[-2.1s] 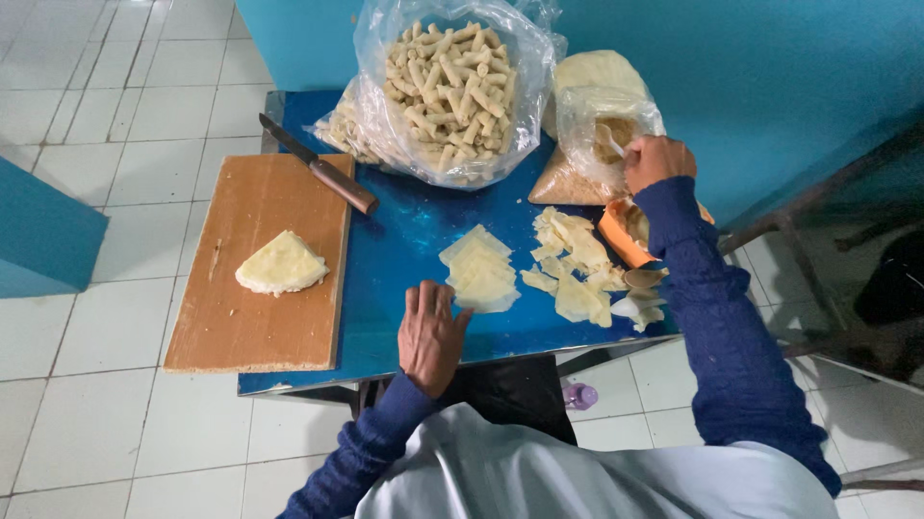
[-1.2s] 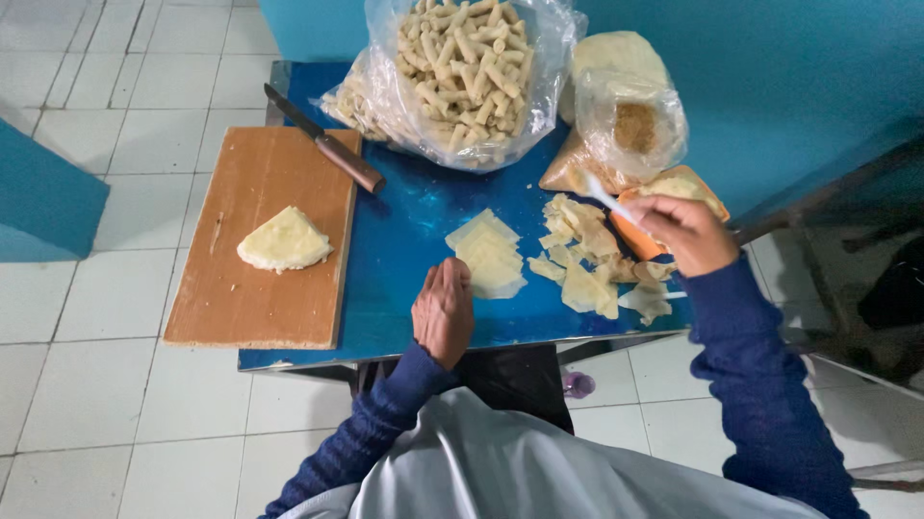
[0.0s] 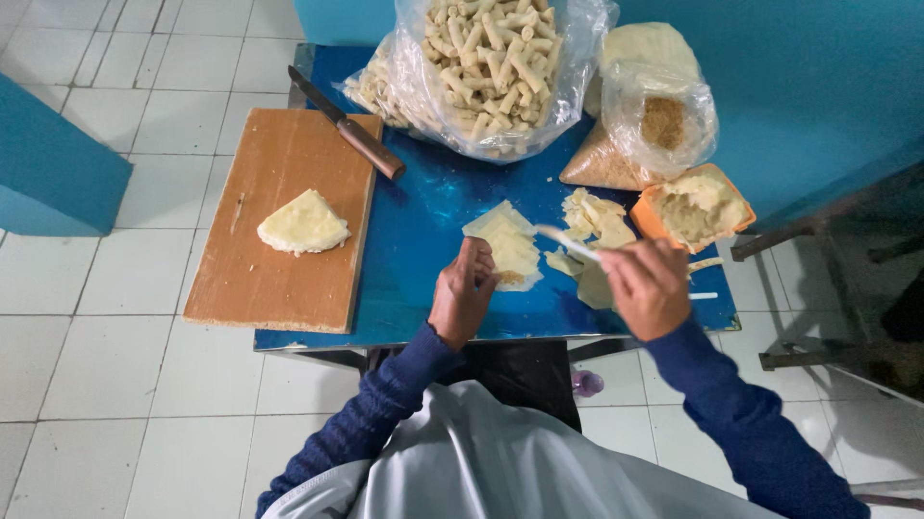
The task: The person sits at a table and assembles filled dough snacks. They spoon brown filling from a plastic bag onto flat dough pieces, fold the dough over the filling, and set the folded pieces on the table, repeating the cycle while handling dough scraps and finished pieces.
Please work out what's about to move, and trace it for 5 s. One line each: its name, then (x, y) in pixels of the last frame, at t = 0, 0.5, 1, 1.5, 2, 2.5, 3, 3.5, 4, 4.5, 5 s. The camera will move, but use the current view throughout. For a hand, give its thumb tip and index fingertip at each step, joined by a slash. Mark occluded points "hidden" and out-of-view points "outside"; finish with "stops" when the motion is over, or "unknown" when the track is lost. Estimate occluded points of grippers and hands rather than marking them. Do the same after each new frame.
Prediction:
white plastic spoon: (569, 242) (676, 130) (679, 132) (679, 132) (679, 132) (679, 132) (679, 132) (679, 132) (679, 132) (679, 132) (667, 135)
thin dough wrapper: (511, 262) (511, 262) (511, 263) (509, 267) (508, 260) (505, 269) (506, 263) (504, 252) (510, 237) (529, 43) hidden
left hand: (495, 276)/(489, 254) (497, 293)/(496, 267) (498, 289)/(498, 267) (500, 292)/(503, 268) (497, 274)/(501, 268) (506, 279)/(498, 269) (494, 265)/(498, 264) (493, 280)/(495, 261) (497, 297)/(503, 268) (506, 305)/(515, 275) (499, 304)/(510, 279)
right hand: (610, 263)/(602, 253) (689, 132)/(682, 125) (542, 281)/(547, 271) (531, 288)/(526, 267) (519, 259)/(524, 257) (514, 276)/(515, 267) (512, 267)/(514, 261) (531, 265)/(509, 232) (505, 244)/(491, 200) (580, 35)/outside (688, 120)/(682, 133)

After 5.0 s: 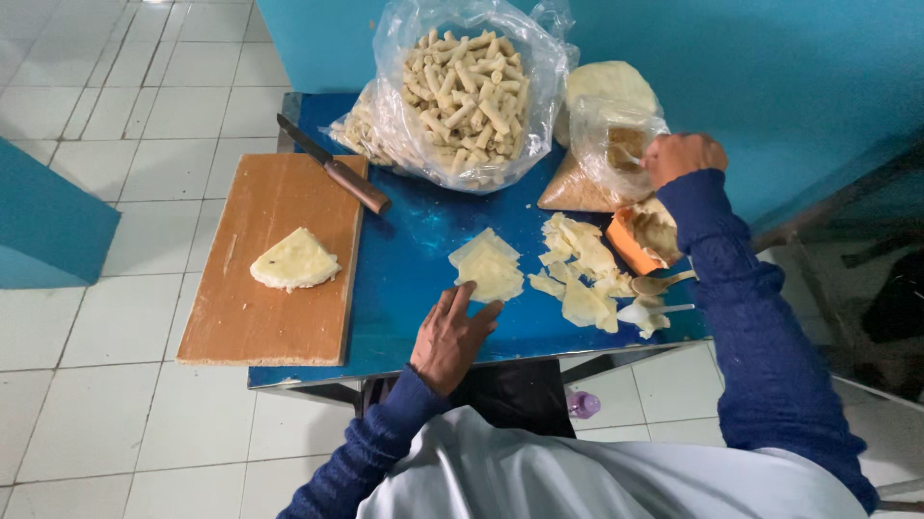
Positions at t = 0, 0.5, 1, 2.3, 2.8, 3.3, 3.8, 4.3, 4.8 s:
white plastic spoon: (635, 160) (636, 156) (615, 153) (514, 282) (523, 281) (633, 151) (631, 168) stops
left hand: (489, 328)/(499, 303) (491, 328)/(497, 303) (483, 318)/(482, 290) (464, 292)/(460, 290) (472, 283)/(467, 289) (476, 291)/(480, 280) (476, 289)/(476, 278) (489, 288)/(483, 274) (498, 307)/(496, 286)
right hand: (654, 145)/(650, 157) (653, 149)/(654, 151) (618, 139)/(619, 139) (544, 286)/(540, 279) (568, 294)/(553, 281) (663, 159)/(664, 164) (525, 283)/(529, 275) (524, 290)/(511, 280) (514, 279)/(512, 276)

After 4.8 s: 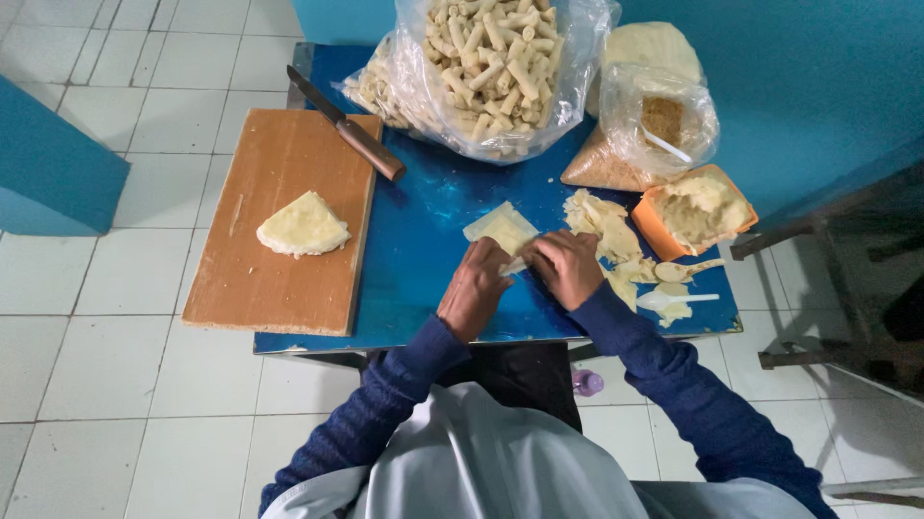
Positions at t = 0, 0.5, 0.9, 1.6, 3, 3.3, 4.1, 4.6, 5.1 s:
white plastic spoon: (664, 144) (664, 144) (664, 144) (664, 144) hidden (656, 143) (650, 127) (683, 131) (689, 146)
left hand: (509, 284)/(510, 262) (492, 255)/(501, 255) (504, 261)/(504, 258) (503, 254)/(498, 239) (497, 293)/(505, 266) (497, 291)/(503, 268) (486, 271)/(470, 247) (476, 256)/(471, 252) (474, 254)/(473, 245)
right hand: (528, 255)/(526, 252) (517, 258)/(514, 249) (517, 267)/(516, 255) (527, 260)/(518, 249) (602, 17)/outside (659, 128)/(670, 129) (648, 118)/(642, 114) (699, 140)/(698, 132) (704, 161)/(703, 150)

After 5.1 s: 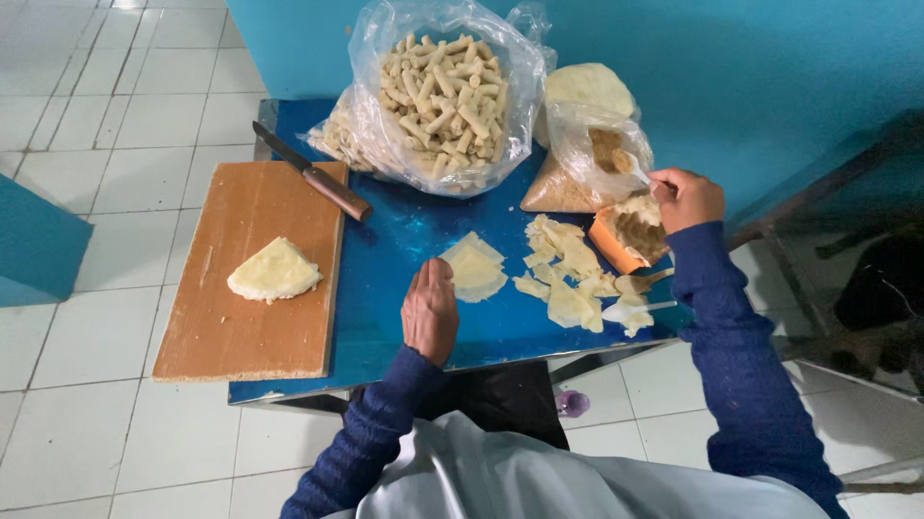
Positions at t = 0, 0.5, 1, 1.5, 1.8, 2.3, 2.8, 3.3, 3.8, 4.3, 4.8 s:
white plastic spoon: (635, 169) (638, 165) (499, 274) (489, 279) (545, 219) (595, 169) stops
left hand: (447, 285)/(445, 276) (448, 290)/(441, 268) (450, 283)/(444, 262) (458, 286)/(450, 261) (460, 277)/(458, 259) (455, 275)/(451, 264) (462, 283)/(458, 264) (484, 305)/(469, 270) (469, 269)/(472, 269) (473, 290)/(475, 273) (467, 274)/(476, 270)
right hand: (651, 181)/(648, 171) (658, 180)/(653, 170) (524, 277)/(517, 270) (525, 279)/(512, 278) (589, 237)/(574, 227) (565, 216)/(561, 214) (507, 276)/(510, 274) (499, 290)/(496, 283) (486, 265)/(489, 261) (488, 285)/(484, 274) (483, 279)/(486, 271)

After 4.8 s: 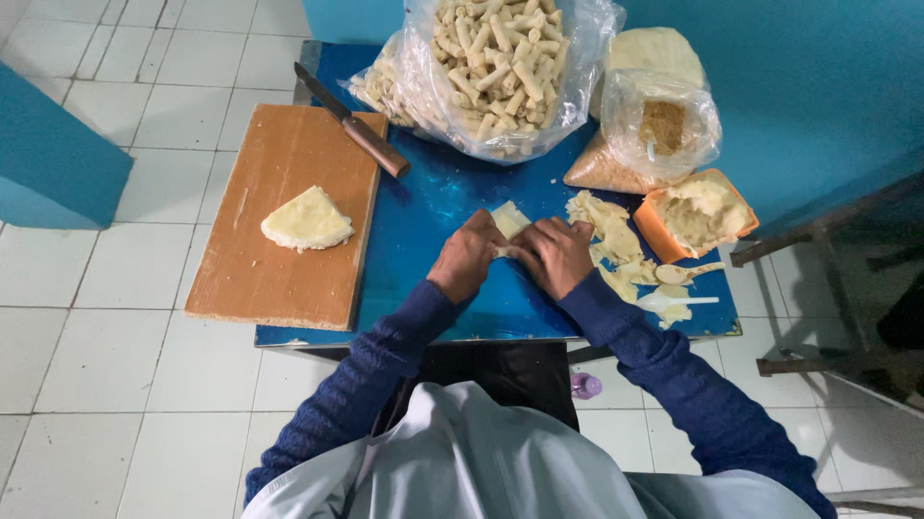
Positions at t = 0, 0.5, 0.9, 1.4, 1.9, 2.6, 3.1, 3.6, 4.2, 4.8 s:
white plastic spoon: (651, 147) (651, 147) (651, 147) (651, 147) (651, 147) (651, 147) (651, 147) (651, 147) (649, 153) (670, 158)
thin dough wrapper: (505, 245) (510, 245) (505, 243) (509, 243) (510, 239) (515, 221) hidden hidden hidden hidden
left hand: (496, 244)/(506, 242) (514, 248)/(503, 242) (494, 244)/(505, 230) (504, 235)/(505, 234) (499, 239)/(498, 237) (484, 282)/(498, 251) (482, 285)/(507, 255) (496, 286)/(507, 265) (494, 286)/(503, 265) (482, 267)/(470, 243)
right hand: (511, 251)/(516, 244) (515, 250)/(515, 242) (510, 246)/(515, 242) (510, 249)/(514, 237) (528, 257)/(513, 232) (505, 228)/(484, 187) (583, 87)/(583, 44) (669, 136)/(675, 136) (649, 164)/(651, 153) (684, 164)/(683, 159)

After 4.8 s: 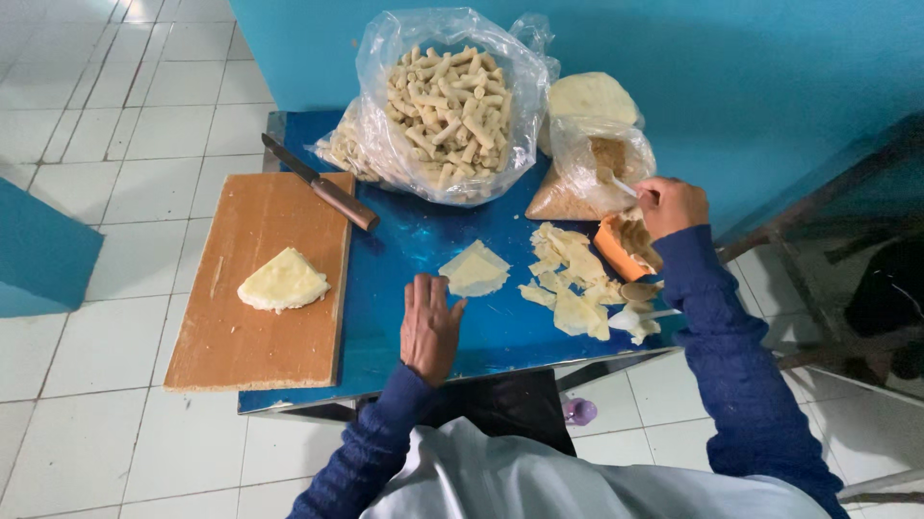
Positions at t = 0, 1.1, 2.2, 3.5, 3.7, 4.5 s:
white plastic spoon: (621, 185) (507, 267) (632, 171) (624, 179) stops
left hand: (461, 305)/(447, 284) (452, 284)/(448, 281) (457, 278)/(456, 268) (482, 303)/(471, 271) (482, 302)/(475, 272) (470, 262)/(472, 264)
right hand: (636, 187)/(634, 183) (544, 265)/(535, 262) (669, 196)/(663, 192) (504, 281)/(499, 273) (499, 275)/(499, 272) (485, 271)/(478, 267)

